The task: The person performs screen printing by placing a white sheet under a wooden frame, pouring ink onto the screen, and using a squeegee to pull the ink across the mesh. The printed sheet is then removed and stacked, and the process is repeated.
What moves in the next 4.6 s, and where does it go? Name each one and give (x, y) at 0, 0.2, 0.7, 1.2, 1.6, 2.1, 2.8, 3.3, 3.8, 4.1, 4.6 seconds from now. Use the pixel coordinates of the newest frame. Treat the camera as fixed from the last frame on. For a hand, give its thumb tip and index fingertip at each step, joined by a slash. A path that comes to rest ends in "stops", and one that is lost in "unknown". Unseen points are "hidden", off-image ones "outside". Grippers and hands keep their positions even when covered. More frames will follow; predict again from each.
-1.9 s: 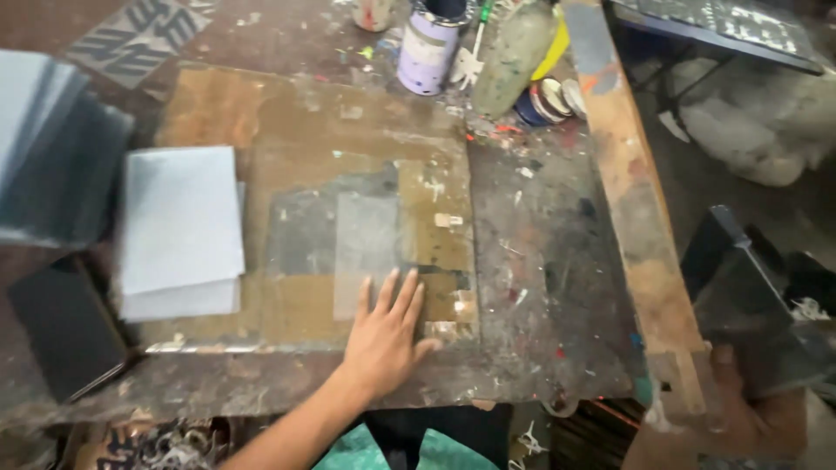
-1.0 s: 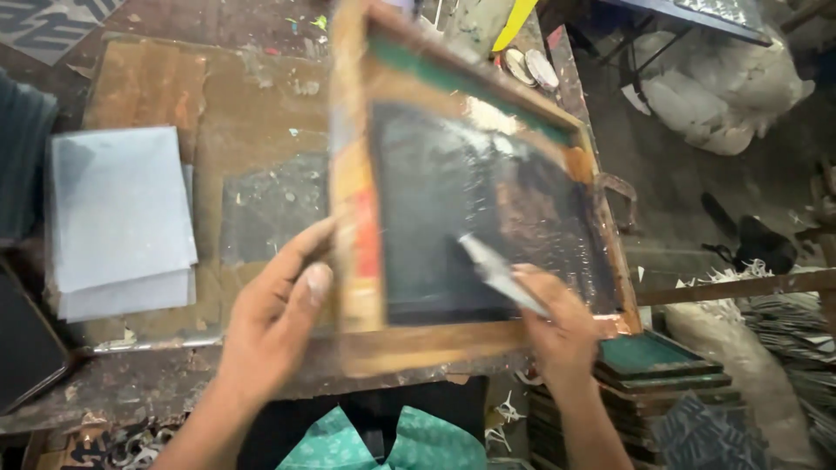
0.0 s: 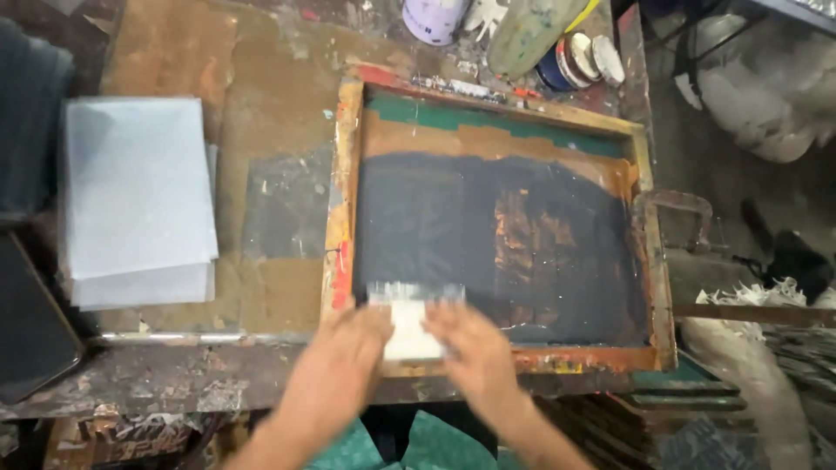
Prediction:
wooden screen printing frame: (496, 228) (496, 228) (536, 225) (491, 231) (496, 235) (496, 235) (538, 224) (574, 209) (599, 199) (473, 216) (474, 233)
white-handled squeegee: (415, 322) (411, 359) (561, 342) (524, 315) (423, 251) (414, 314) (558, 342) (635, 316) (704, 293) (552, 219) (483, 225)
translucent plastic sheet: hidden hidden hidden hidden hidden hidden hidden (459, 200) outside outside outside
left hand: (382, 357)/(386, 322) (379, 394)/(365, 334) (381, 344)/(380, 284) (334, 299)/(322, 269) (375, 246)/(368, 216) (391, 356)/(386, 321) (386, 338)/(388, 281) (379, 254)/(383, 246) (297, 176)/(276, 148) (308, 236)/(316, 212) (324, 248)/(325, 224)
right hand: (449, 351)/(427, 322) (453, 385)/(427, 350) (577, 368)/(577, 344) (562, 353)/(543, 315) (459, 274)/(440, 245) (441, 338)/(425, 318) (570, 362)/(579, 339) unknown

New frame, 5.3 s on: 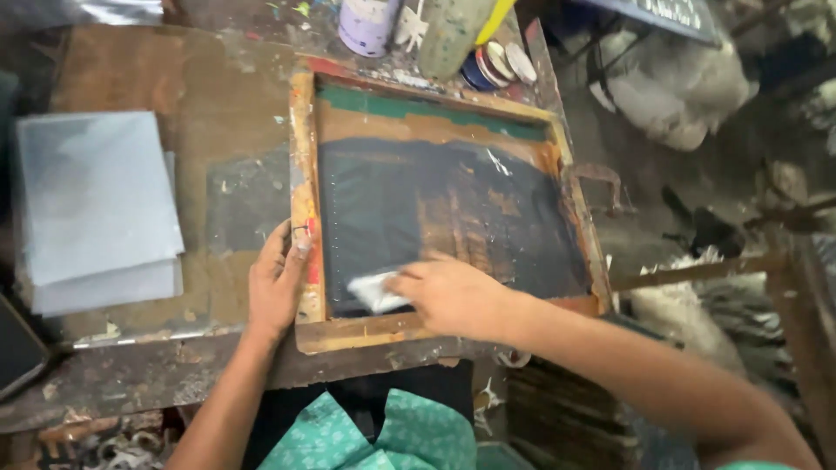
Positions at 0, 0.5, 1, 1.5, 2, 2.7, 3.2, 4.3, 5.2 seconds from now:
wooden screen printing frame: (441, 211) (425, 211) (417, 205) (420, 214) (425, 219) (457, 221) stops
white-handled squeegee: (381, 290) (507, 255) (549, 249) (504, 182) (510, 248) (530, 277) (537, 255) (578, 248) (566, 252)
paint-stained translucent bottle: (452, 33) (452, 33) (452, 33) (452, 33) (452, 33) (452, 33) (440, 9) (491, 109) (486, 6)
left hand: (306, 241)/(300, 221) (303, 246)/(298, 226) (296, 239)/(296, 218) (299, 236)/(292, 216) (307, 237)/(303, 218) (333, 252)/(307, 226) (444, 40)/outside (470, 148)/(518, 136) (466, 66)/outside
right hand: (421, 316)/(389, 287) (524, 288)/(490, 272) (554, 269)/(555, 257) (499, 170)/(495, 189) (494, 256)/(498, 256) (550, 302)/(544, 274) (547, 279)/(552, 262) (576, 271)/(581, 254) (570, 281)/(577, 262)

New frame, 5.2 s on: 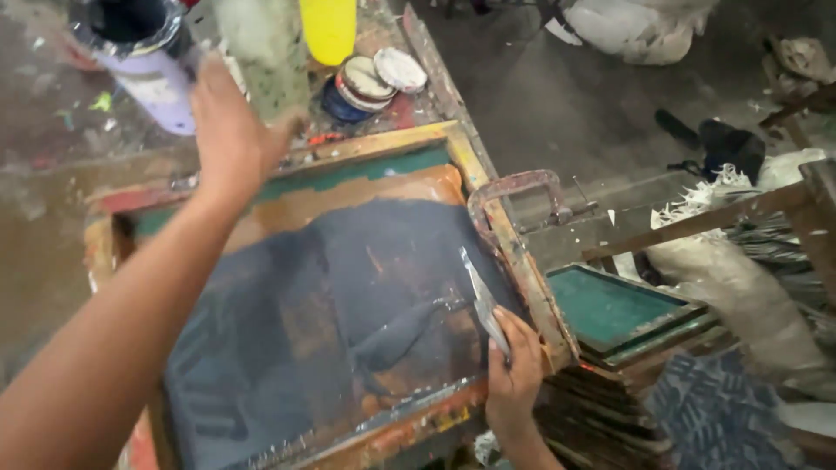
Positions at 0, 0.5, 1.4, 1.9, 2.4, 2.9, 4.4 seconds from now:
wooden screen printing frame: (327, 320) (269, 319) (303, 327) (310, 318) (310, 315) (312, 306) (319, 305)
white-handled squeegee: (485, 303) (444, 295) (374, 314) (381, 331) (365, 374) (449, 299) (357, 237)
paint-stained translucent bottle: (265, 52) (127, 143) stops
left hand: (293, 120)/(207, 49) outside (111, 439)/(123, 412) (128, 432)/(130, 408) (129, 436)/(129, 410) (137, 420)/(136, 397) (135, 426)/(131, 404)
right hand: (496, 340)/(500, 313) (475, 316)/(462, 296) (363, 313)/(369, 308) (364, 328)/(378, 333) (388, 381)/(352, 388) (494, 326)/(461, 289) (356, 255)/(357, 256)

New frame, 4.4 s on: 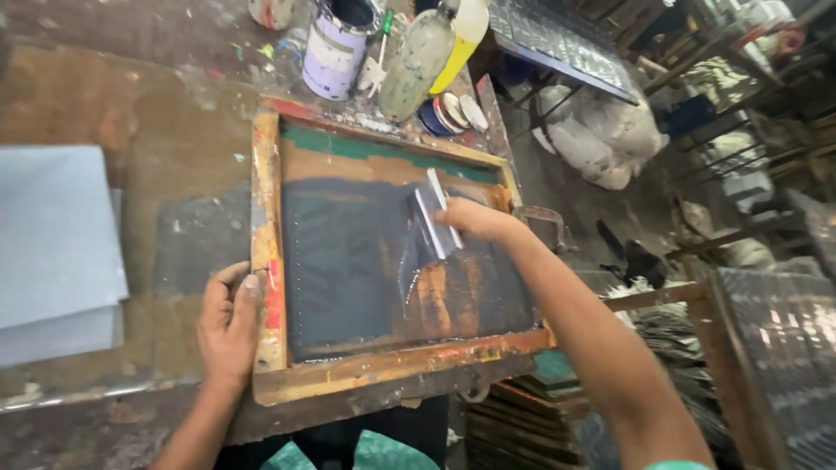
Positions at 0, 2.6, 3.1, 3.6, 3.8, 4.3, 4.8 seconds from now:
wooden screen printing frame: (402, 251) hidden hidden hidden (595, 256) (596, 246) (404, 250)
white-handled squeegee: (438, 215) hidden hidden hidden hidden hidden (484, 261)
left hand: (251, 285)/(246, 270) (299, 286)/(282, 261) (307, 294)/(291, 265) (386, 344)/(367, 282) (399, 392)/(387, 322) (419, 348)/(401, 308) (257, 300)/(260, 268)

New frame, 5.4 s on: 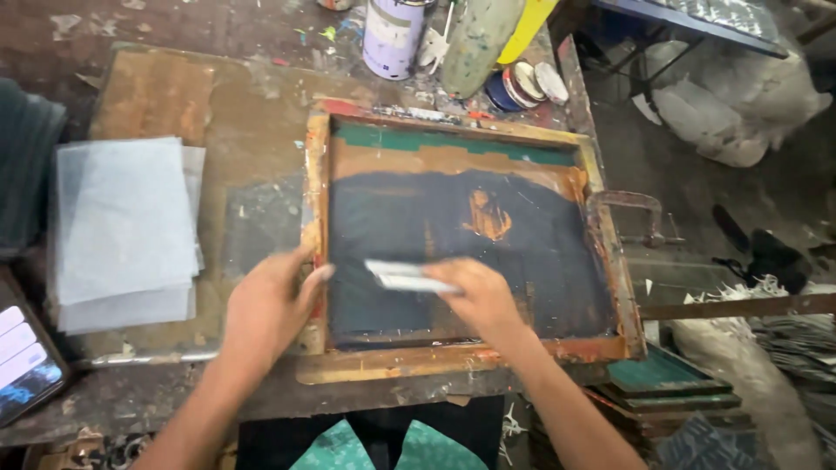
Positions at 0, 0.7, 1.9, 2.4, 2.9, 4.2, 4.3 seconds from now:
wooden screen printing frame: (464, 245) (453, 230) hidden hidden (607, 189) (438, 239) (446, 243)
white-handled squeegee: (411, 277) (387, 355) hidden hidden (709, 250) (504, 268) (475, 302)
translucent plastic sheet: hidden hidden (329, 230) (46, 43) (46, 43) hidden hidden
translucent plastic sheet: hidden hidden (89, 220) (109, 218) (292, 252) hidden hidden
left hand: (331, 271)/(313, 242) (371, 401)/(363, 359) (265, 260)/(263, 258) (176, 298)/(169, 268) (352, 322)/(340, 280) (300, 296)/(282, 271) (316, 305)/(275, 273)
right hand: (442, 291)/(430, 267) (425, 377)/(403, 350) unknown

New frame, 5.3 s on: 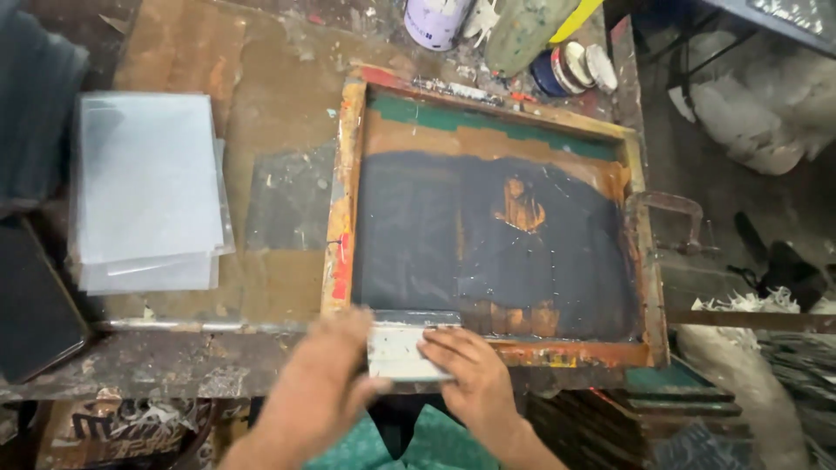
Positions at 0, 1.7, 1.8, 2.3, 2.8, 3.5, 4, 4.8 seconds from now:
wooden screen printing frame: (490, 232) (662, 215) (648, 212) (653, 245) (544, 205) (492, 229) (492, 229) (546, 194)
white-handled squeegee: (411, 346) (785, 316) (780, 305) (785, 328) (602, 292) (420, 191) (413, 341) (633, 322)
translucent plastic sheet: (149, 176) (171, 188) (288, 221) (431, 203) hidden hidden hidden hidden
left hand: (376, 375)/(365, 322) (238, 248)/(243, 223) (315, 288)/(324, 256) (474, 307)/(458, 242) (394, 280)/(400, 216) (400, 211)/(394, 179) (392, 380)/(383, 334) (506, 327)/(493, 281)
right hand: (448, 375)/(425, 342) (736, 431)/(732, 423) (754, 358)/(749, 355) (758, 376)/(785, 356) (612, 318)/(626, 297) (447, 222)/(434, 196) (451, 368)/(428, 335) (621, 355)/(649, 338)

